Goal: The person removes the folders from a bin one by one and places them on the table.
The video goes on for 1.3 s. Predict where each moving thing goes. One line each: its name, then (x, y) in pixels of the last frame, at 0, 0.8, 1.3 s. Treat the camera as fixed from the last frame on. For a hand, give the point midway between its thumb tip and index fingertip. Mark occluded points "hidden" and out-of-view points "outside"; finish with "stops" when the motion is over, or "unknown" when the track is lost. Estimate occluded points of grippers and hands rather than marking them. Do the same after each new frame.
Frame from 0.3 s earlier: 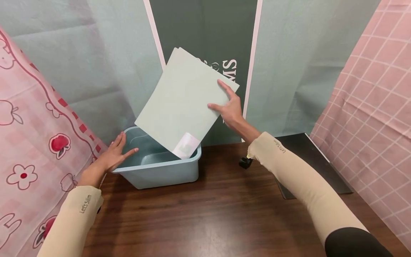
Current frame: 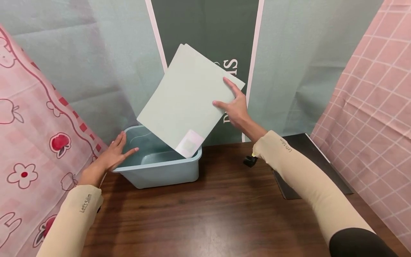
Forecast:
pale green folder: (190, 100) (205, 92) (215, 95)
right hand: (222, 89) (240, 82) (249, 83)

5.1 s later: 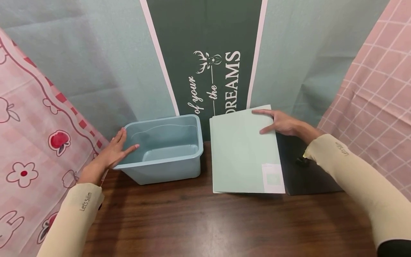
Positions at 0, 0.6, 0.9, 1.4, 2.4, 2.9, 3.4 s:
pale green folder: (245, 151) (243, 154) (242, 156) (240, 157) (240, 161) stops
right hand: (261, 123) (257, 128) (255, 131) (254, 133) (253, 137) stops

